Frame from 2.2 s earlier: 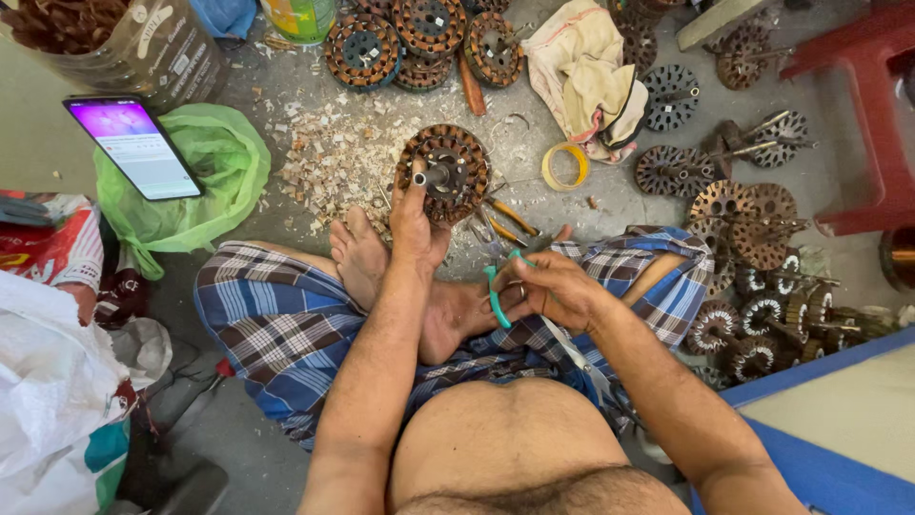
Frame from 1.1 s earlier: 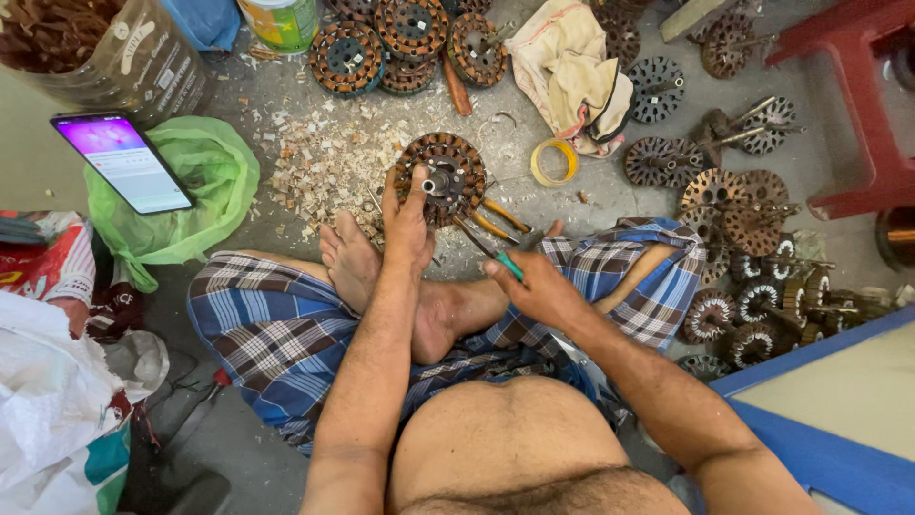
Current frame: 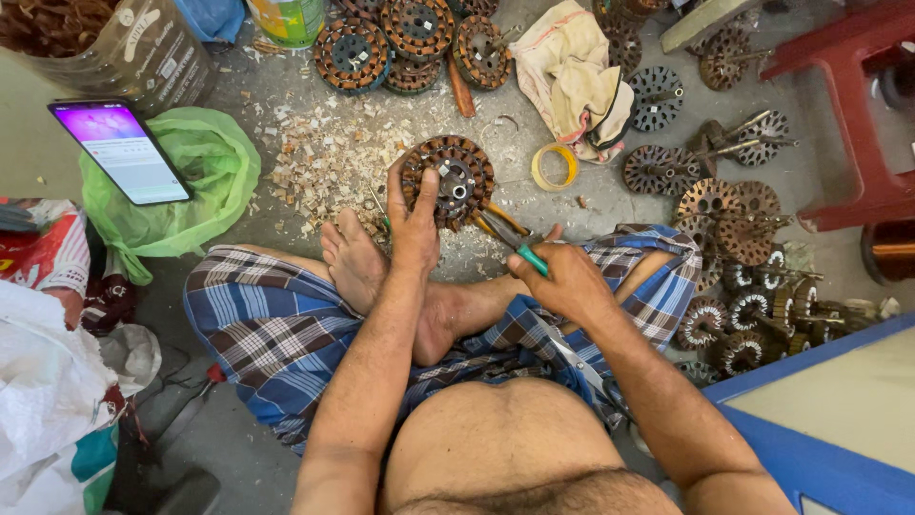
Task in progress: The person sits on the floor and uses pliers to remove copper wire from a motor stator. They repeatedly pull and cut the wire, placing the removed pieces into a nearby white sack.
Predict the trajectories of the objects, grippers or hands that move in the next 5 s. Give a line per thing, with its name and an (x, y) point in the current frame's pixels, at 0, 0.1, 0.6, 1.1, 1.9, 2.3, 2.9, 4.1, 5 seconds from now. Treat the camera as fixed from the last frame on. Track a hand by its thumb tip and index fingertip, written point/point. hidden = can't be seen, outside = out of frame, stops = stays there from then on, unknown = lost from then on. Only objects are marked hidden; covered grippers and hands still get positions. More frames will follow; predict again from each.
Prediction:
teal-handled pliers: (519, 248) (518, 245) (503, 273) (500, 274) (476, 263) (517, 254) (513, 246) (501, 271) (473, 262)
right hand: (509, 261)/(529, 265) (509, 259)/(533, 270) (518, 278)/(497, 301) (514, 260)/(492, 287) (485, 276)/(471, 294) (513, 270)/(509, 275) (506, 259)/(514, 273) (515, 277)/(492, 296) (480, 269)/(466, 289)

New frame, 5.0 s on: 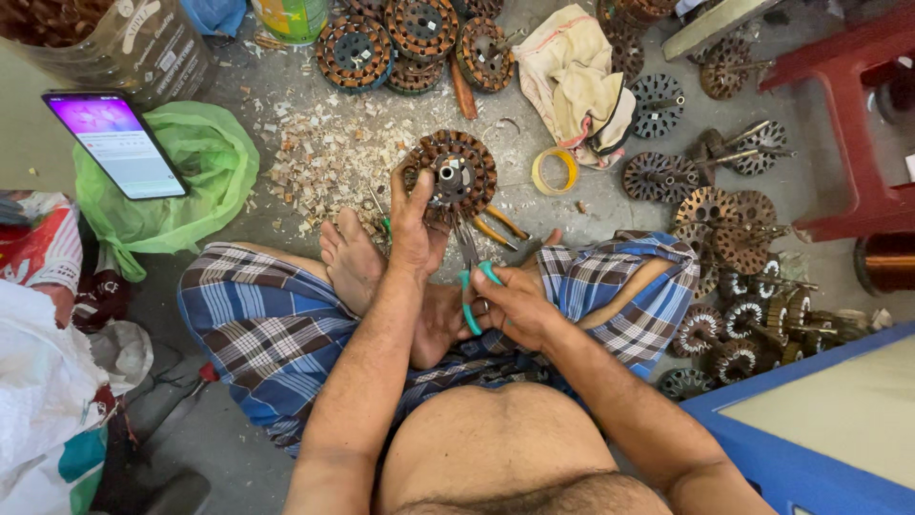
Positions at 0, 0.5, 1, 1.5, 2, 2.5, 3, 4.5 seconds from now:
teal-handled pliers: (473, 265) (515, 256) (514, 251) (501, 274) (498, 278) (500, 270) (503, 262) (497, 261)
left hand: (423, 176)/(418, 154) (422, 174)/(411, 153) (434, 174)/(416, 148) (444, 179)/(432, 154) (437, 178)/(422, 151) (443, 176)/(432, 154) (414, 173)/(392, 166) (444, 175)/(431, 156)
right hand: (480, 272)/(465, 292) (512, 273)/(507, 281) (509, 263)/(512, 274) (515, 291)/(494, 303) (513, 264)/(489, 290) (493, 282)/(501, 304) (497, 278)/(490, 277) (497, 263)/(500, 296)

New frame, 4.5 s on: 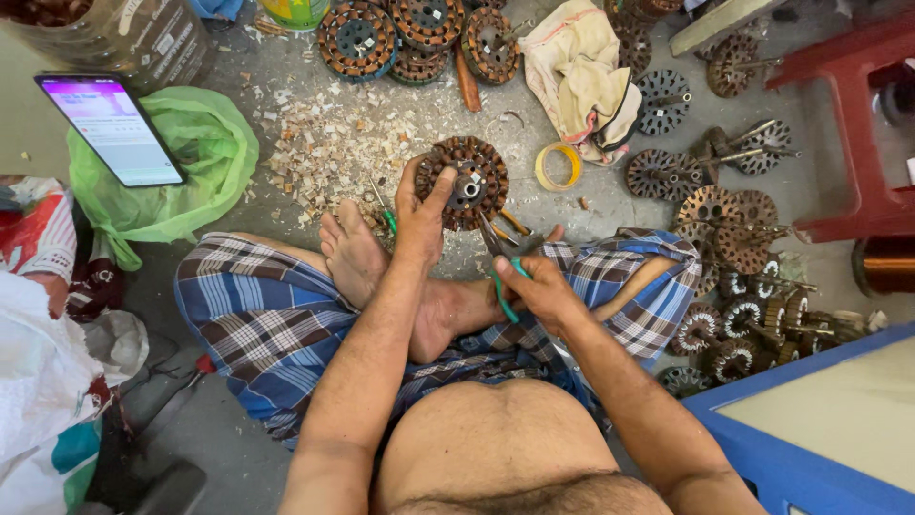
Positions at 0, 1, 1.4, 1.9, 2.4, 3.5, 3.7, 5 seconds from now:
copper-wound motor stator: (462, 182) (454, 172) (453, 171) (437, 165) (449, 169) stops
teal-handled pliers: (500, 257) (493, 263) (487, 258) (503, 249) (494, 255) (522, 246) (525, 249) (519, 264)
left hand: (448, 170)/(436, 151) (434, 171)/(420, 148) (427, 164)/(424, 151) (413, 161)/(409, 148) (428, 164)/(417, 146) stops
right hand: (500, 259)/(502, 293) (506, 257)/(493, 286) (481, 261)/(485, 288) (498, 264)/(485, 266) (512, 243)/(516, 280) (514, 264)/(530, 271) (515, 265)/(532, 270) (518, 280)/(511, 286)

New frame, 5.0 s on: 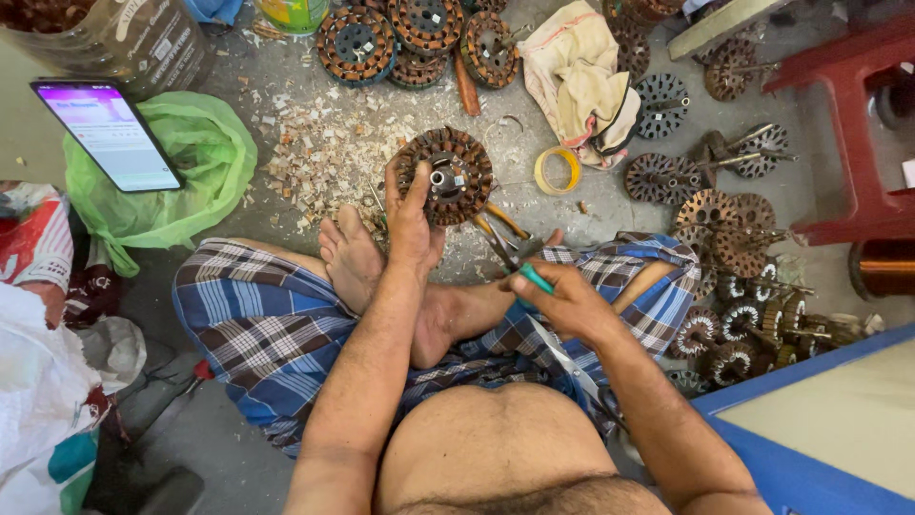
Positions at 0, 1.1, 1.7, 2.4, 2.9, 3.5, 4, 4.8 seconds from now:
copper-wound motor stator: (445, 175) (480, 175) (459, 173) (453, 173) (445, 171) (449, 173) (454, 179) (466, 190)
teal-handled pliers: (519, 267) (509, 264) (502, 261) (488, 269) (517, 263) (521, 256) (520, 255) (504, 266)
left hand: (422, 168)/(413, 147) (433, 174)/(454, 153) (440, 173)/(418, 150) (431, 183)/(411, 163) (427, 176)/(407, 152) (431, 175)/(407, 151) (440, 177)/(419, 151) (453, 184)/(440, 160)
right hand: (518, 284)/(510, 289) (531, 252)/(526, 295) (507, 265)/(489, 281) (507, 253)/(505, 294) (512, 283)/(506, 290) (517, 275)/(530, 280) (513, 270)/(530, 271) (510, 261)/(518, 302)

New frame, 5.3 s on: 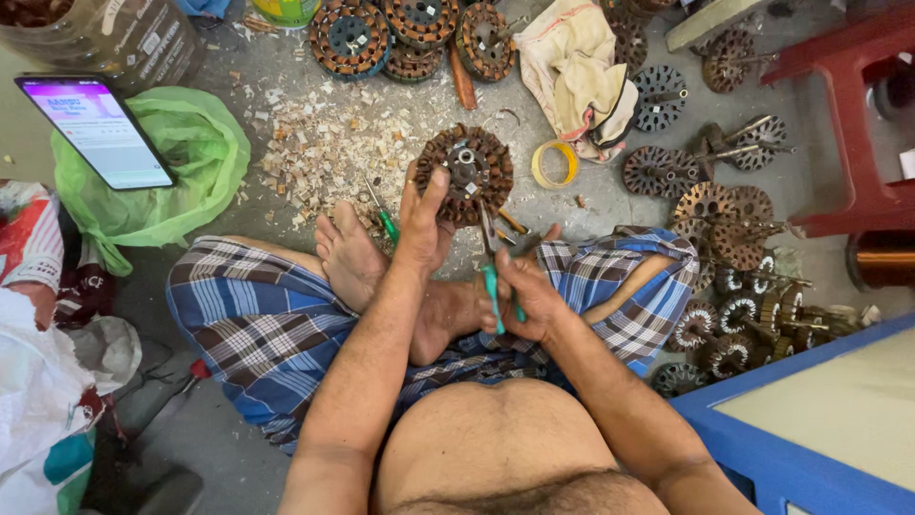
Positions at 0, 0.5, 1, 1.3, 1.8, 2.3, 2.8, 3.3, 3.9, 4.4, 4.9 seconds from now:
copper-wound motor stator: (465, 173) (448, 174) (450, 177) (455, 183) (469, 173) (449, 175) (427, 184) (431, 187) stops
teal-handled pliers: (490, 262) (497, 270) (497, 269) (500, 268) (544, 241) (542, 219) (532, 217) (535, 222) (533, 225) (528, 233) (528, 240)
left hand: (438, 173)/(421, 157) (424, 171)/(416, 150) (433, 175)/(417, 149) (437, 177)/(430, 153) (414, 173)/(476, 178) (441, 202)/(405, 133) (461, 230)/(382, 145) (466, 233)/(386, 148) stops
right hand: (509, 250)/(510, 291) (512, 267)/(493, 296) (512, 258)/(503, 293) (501, 271)/(512, 303) (532, 259)/(552, 254) (547, 240)/(560, 230) (549, 244)/(549, 225) (544, 251)/(546, 235) (557, 257)/(551, 234) (532, 261)/(546, 244) (525, 266)/(541, 253)

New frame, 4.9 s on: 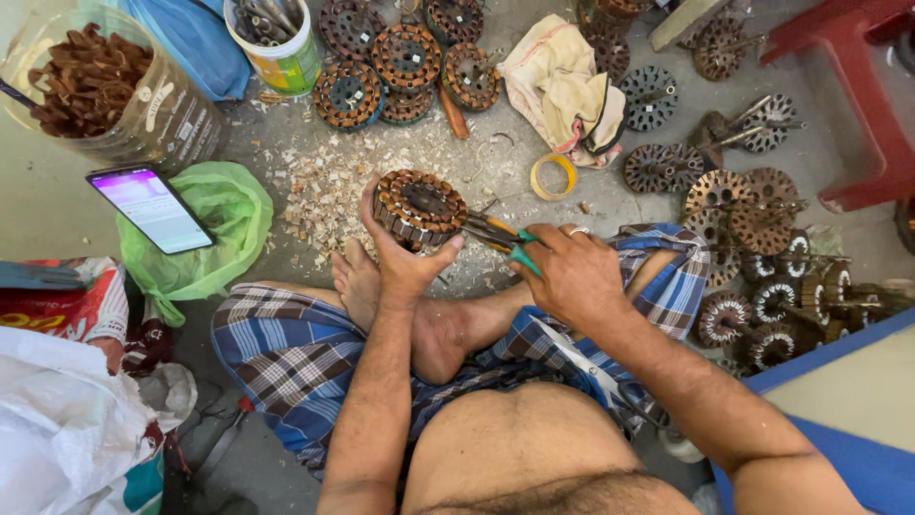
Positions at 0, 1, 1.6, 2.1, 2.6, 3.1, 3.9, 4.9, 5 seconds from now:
copper-wound motor stator: (419, 209) (417, 208) (429, 212) (420, 196) (400, 207) (389, 211) (370, 219) hidden hidden
teal-handled pliers: (513, 242) (492, 236) (516, 223) (478, 158) outside outside outside (29, 455) (43, 471)
small copper wire coil: hidden hidden (462, 217) (426, 132) outside hidden hidden hidden hidden
large white sack: (64, 418) (64, 418) (64, 418) (64, 418) (64, 418) (64, 418) outside outside outside
left hand: (459, 239)/(373, 181) (469, 238)/(368, 182) (467, 247)/(388, 180) (425, 212)/(381, 175) (439, 234)/(392, 190) (433, 241)/(379, 194) (426, 251)/(370, 200) (442, 252)/(402, 201) (443, 251)/(406, 200)
right hand: (512, 267)/(528, 253) (489, 262)/(511, 253) (518, 242)/(546, 254) (473, 186)/(478, 170) outside outside outside (51, 447)/(79, 447) (68, 466)/(97, 459)

